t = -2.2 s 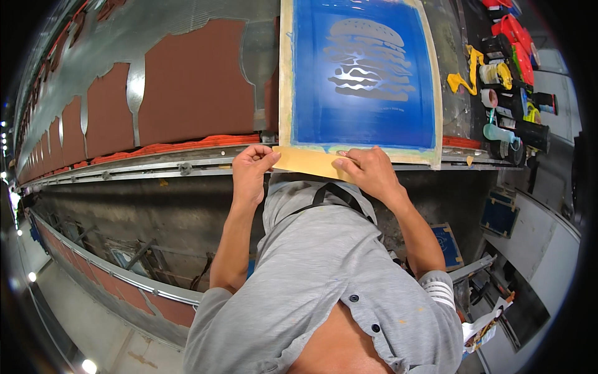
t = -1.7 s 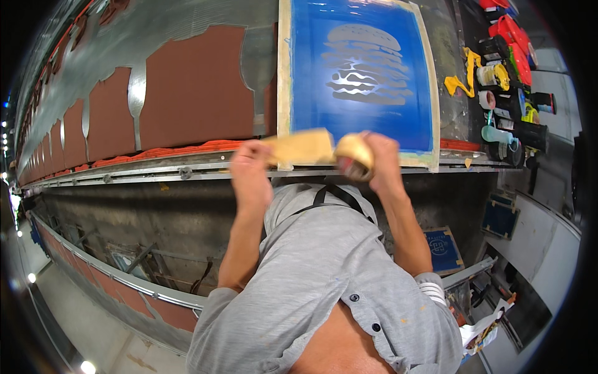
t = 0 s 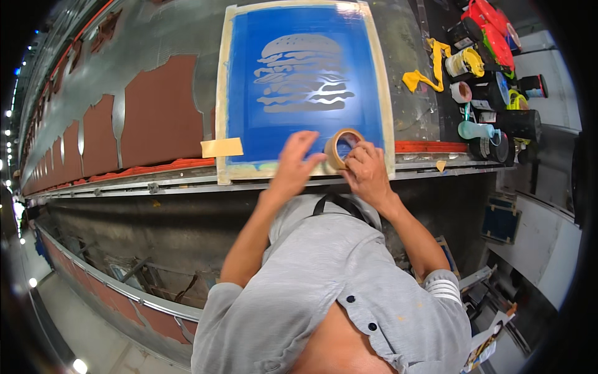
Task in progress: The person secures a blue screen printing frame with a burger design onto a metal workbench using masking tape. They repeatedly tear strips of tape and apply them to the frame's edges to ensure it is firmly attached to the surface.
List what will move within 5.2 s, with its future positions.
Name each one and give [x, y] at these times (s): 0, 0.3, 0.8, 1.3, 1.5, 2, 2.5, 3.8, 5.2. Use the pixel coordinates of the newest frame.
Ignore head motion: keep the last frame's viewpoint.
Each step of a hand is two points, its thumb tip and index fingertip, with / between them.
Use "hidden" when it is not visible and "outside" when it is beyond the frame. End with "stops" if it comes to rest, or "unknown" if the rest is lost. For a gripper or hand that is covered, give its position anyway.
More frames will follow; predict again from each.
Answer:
roll of tan tape: [345, 150] [382, 153] [420, 161] [433, 120] [433, 120] [433, 120] [433, 120] [433, 151] hidden
tan tape strip: hidden hidden [395, 159] [390, 141] [386, 143] [382, 138] [382, 137] hidden [413, 151]
folded tan tape piece: hidden hidden hidden hidden hidden hidden hidden [403, 137] [418, 99]
left hand: [307, 149]/[305, 138] [370, 151]/[366, 151] [368, 147]/[365, 148] [364, 134]/[361, 135] [364, 134]/[359, 134] [359, 136]/[332, 111] [356, 130]/[325, 114] [392, 124]/[388, 126] [388, 98]/[364, 75]
right hand: [345, 172]/[349, 164] [376, 173]/[382, 172] [408, 149]/[412, 156] [421, 125]/[409, 133] [394, 136]/[393, 141] [391, 128]/[392, 133] [391, 127]/[391, 133] [423, 142]/[424, 147] [435, 111]/[437, 107]

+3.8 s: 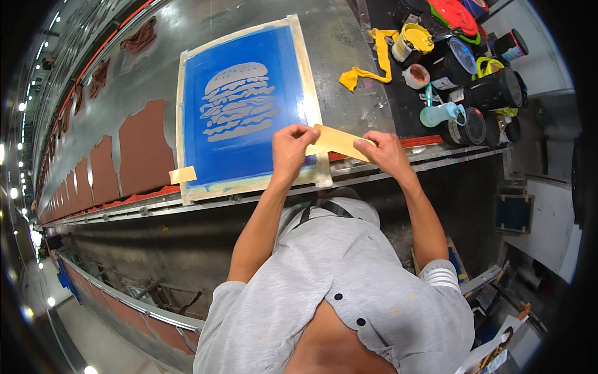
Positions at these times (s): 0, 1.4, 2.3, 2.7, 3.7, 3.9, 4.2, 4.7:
roll of tan tape: [371, 150] hidden [383, 119] stops
folded tan tape piece: [335, 141] [324, 98] [294, 131] [298, 133] [304, 147] [307, 146] [313, 153] [319, 152]
left hand: [317, 131]/[316, 133] [275, 108]/[255, 93] [287, 136]/[290, 121] [289, 135]/[292, 123] [297, 145]/[291, 139] [295, 150]/[292, 141] [302, 154]/[308, 153] [313, 151]/[317, 153]
right hand: [358, 142]/[367, 147] [348, 105]/[348, 100] [307, 125]/[311, 124] [307, 126]/[313, 128] [313, 141]/[313, 137] [317, 147]/[314, 142] [329, 155]/[319, 155] [323, 144]/[327, 144]

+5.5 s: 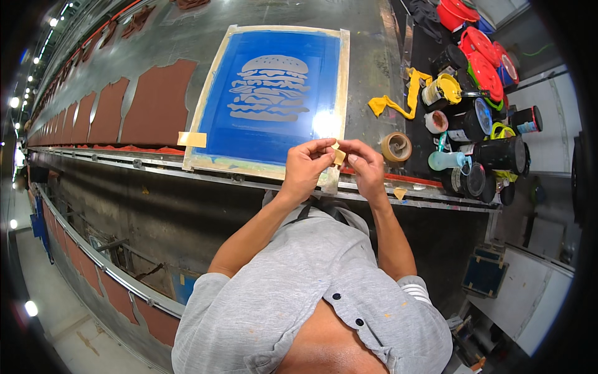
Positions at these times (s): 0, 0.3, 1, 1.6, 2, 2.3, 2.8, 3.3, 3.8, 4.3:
folded tan tape piece: [338, 155] [336, 159] [338, 176] [358, 169] [372, 168] [339, 155] [336, 155] hidden hidden hidden
left hand: [335, 153]/[336, 145] [333, 161]/[335, 161] [336, 173]/[336, 176] [353, 169]/[353, 171] [343, 149]/[339, 150] [330, 144]/[329, 131] [331, 151]/[324, 137] [342, 196]/[337, 152] [339, 192]/[329, 144] [339, 182]/[327, 145]
right hand: [347, 155]/[342, 147] [341, 152]/[339, 154] [342, 176]/[339, 177] [363, 169]/[360, 170] [375, 168]/[373, 170] [340, 154]/[340, 160] [338, 150]/[341, 151] [342, 154]/[340, 153] [330, 151]/[335, 161] [329, 154]/[331, 162]

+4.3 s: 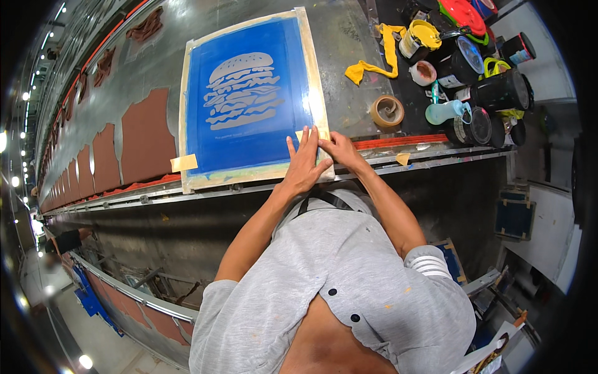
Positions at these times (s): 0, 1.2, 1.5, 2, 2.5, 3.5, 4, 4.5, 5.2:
roll of tan tape: [387, 111] [343, 129] [338, 132] [370, 148] [390, 119] [376, 118] stops
tan tape strip: [313, 136] [297, 142] stops
folded tan tape piece: hidden hidden hidden [332, 142] [260, 107] [191, 133] [167, 148] [177, 155] [182, 155]
left hand: [335, 164]/[314, 130] [340, 138]/[329, 119] [336, 137]/[324, 113] [311, 131]/[309, 126] [243, 121]/[241, 115] [177, 129]/[175, 123] [148, 145]/[174, 130] [168, 145]/[185, 134] [178, 151]/[188, 137]
right hand: [320, 137]/[325, 144] [338, 150]/[340, 142] [338, 153]/[341, 144] [345, 146]/[362, 147] [392, 108]/[394, 118] [205, 134]/[201, 133] [168, 163]/[165, 161] [177, 162]/[174, 161] [184, 174]/[182, 172]

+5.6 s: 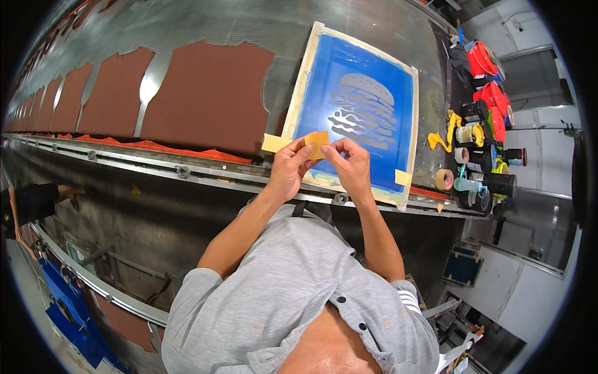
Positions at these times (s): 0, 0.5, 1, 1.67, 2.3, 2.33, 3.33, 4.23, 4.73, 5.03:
folded tan tape piece: [317, 145] [317, 146] [321, 157] [322, 144] [323, 160] [323, 159] [329, 152] [310, 160] [251, 150] [256, 153]
left hand: [307, 142]/[317, 136] [308, 143]/[319, 139] [316, 149]/[313, 140] [311, 144]/[310, 136] [320, 152]/[322, 158] [320, 152]/[321, 157] [323, 151]/[329, 151] [307, 159]/[310, 159] [249, 149]/[248, 148] [252, 151]/[252, 150]
right hand: [325, 148]/[329, 152] [328, 144]/[332, 149] [326, 139]/[331, 147] [330, 151]/[330, 149] [335, 156]/[329, 153] [334, 155]/[328, 154] [336, 158]/[330, 153] [315, 162]/[313, 156] [270, 139]/[281, 141] [280, 140]/[285, 144]

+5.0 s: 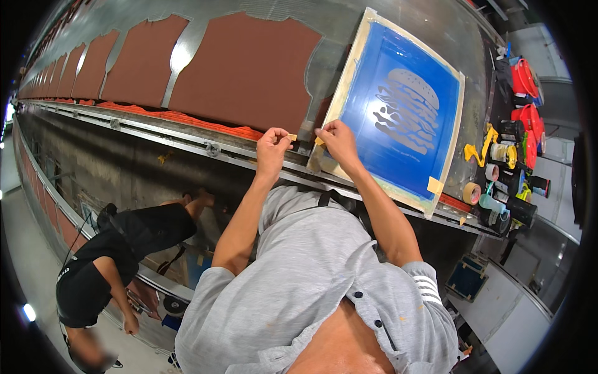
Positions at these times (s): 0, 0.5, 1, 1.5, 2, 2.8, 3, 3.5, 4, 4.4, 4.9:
blue printing screen with burger design: [400, 114] [400, 114] [400, 114] [400, 114] [400, 114] [400, 114] [400, 114] [402, 113] [415, 109] [512, 109] [508, 83]
tan tape strip: [320, 140] [340, 143] [349, 145] [338, 140] [342, 141] [338, 138] [341, 139] [358, 137] [358, 137] [358, 137] hidden
folded tan tape piece: [292, 137] [322, 132] hidden hidden hidden hidden hidden hidden hidden hidden hidden
left hand: [289, 135]/[289, 134] [321, 131]/[319, 128] [325, 133]/[322, 131] [311, 124]/[317, 130] [311, 133]/[312, 131] [322, 135]/[318, 140] [323, 134]/[318, 144] [325, 136]/[317, 139] [312, 145]/[303, 128] unknown
right hand: [318, 127]/[323, 132] [339, 138]/[343, 131] [342, 140]/[346, 134] [314, 158]/[328, 135] [355, 137]/[349, 129] [331, 143]/[330, 132] [332, 147]/[331, 131] [374, 154]/[374, 144] [436, 173]/[428, 173] [452, 153]/[458, 142] [515, 159]/[521, 157]

